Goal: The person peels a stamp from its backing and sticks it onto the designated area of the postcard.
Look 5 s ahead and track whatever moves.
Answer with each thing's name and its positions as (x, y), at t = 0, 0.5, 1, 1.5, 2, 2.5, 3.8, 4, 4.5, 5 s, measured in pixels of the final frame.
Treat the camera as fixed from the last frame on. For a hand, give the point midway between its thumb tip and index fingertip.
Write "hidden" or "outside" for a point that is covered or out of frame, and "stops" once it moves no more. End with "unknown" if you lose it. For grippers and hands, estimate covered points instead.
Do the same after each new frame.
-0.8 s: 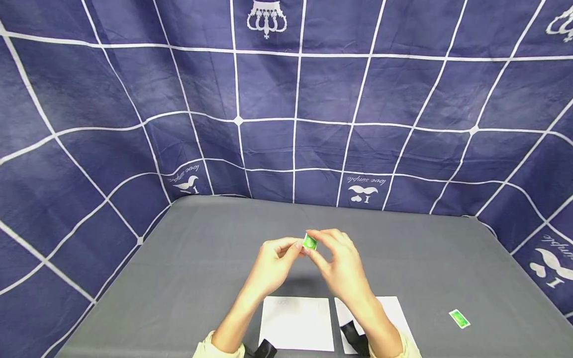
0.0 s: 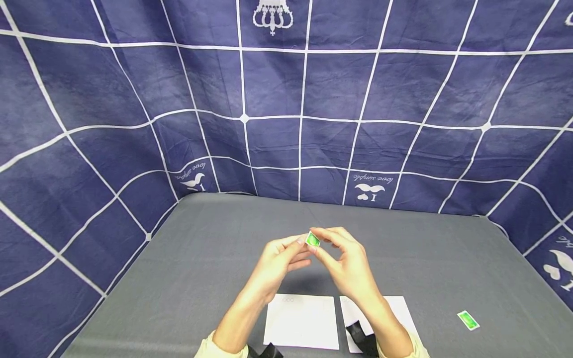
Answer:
left hand: (306, 242) (310, 244) (309, 244) (307, 249) (306, 248) (306, 250) stops
right hand: (308, 243) (309, 242) (308, 242) (308, 244) (306, 247) (307, 249) (315, 253) stops

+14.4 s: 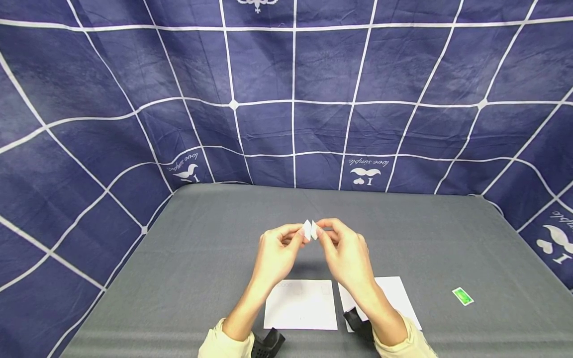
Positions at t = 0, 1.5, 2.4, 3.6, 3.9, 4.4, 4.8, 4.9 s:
white stamp backing paper: (307, 230) (305, 229) (274, 224) (234, 224) (229, 228) (225, 233) stops
left hand: (302, 233) (298, 234) (268, 227) (227, 227) (222, 231) (217, 235) (213, 237) (213, 237)

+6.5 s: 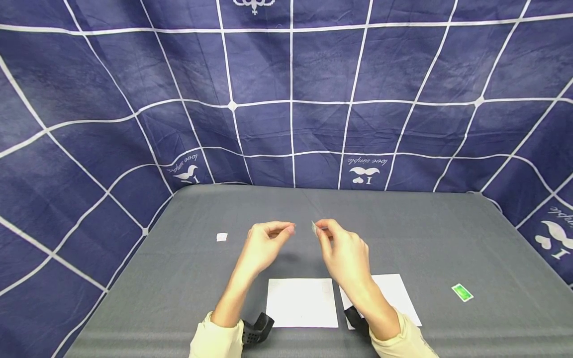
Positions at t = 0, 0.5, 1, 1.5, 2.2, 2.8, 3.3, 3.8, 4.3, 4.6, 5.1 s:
green postage stamp: (314, 228) (311, 228) (306, 228) (306, 227) (306, 232) (307, 236) (312, 246) stops
left hand: (290, 230) (305, 239) (304, 237) (300, 235) (301, 240) (302, 242) (305, 249) (304, 246) stops
right hand: (314, 230) (312, 231) (306, 236) (304, 237) (306, 235) (306, 238) (314, 244) stops

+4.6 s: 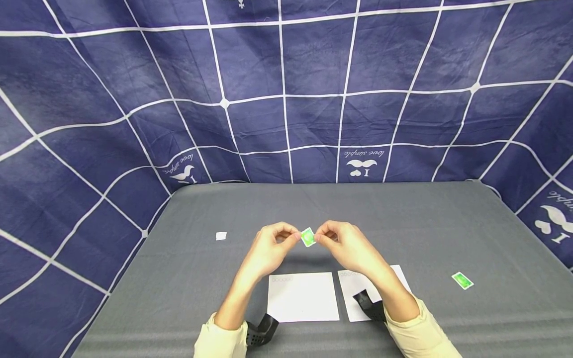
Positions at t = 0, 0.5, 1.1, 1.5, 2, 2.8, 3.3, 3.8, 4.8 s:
green postage stamp: (308, 237) (308, 238) (310, 241) (311, 241) (315, 233) (321, 228) (320, 229) (319, 232) (330, 259)
left hand: (298, 239) (298, 239) (300, 240) (301, 240) (300, 235) (292, 293) (295, 302) unknown
right hand: (314, 242) (314, 243) (312, 239) (310, 240) (315, 234) (322, 228) (320, 228) (320, 231) (330, 259)

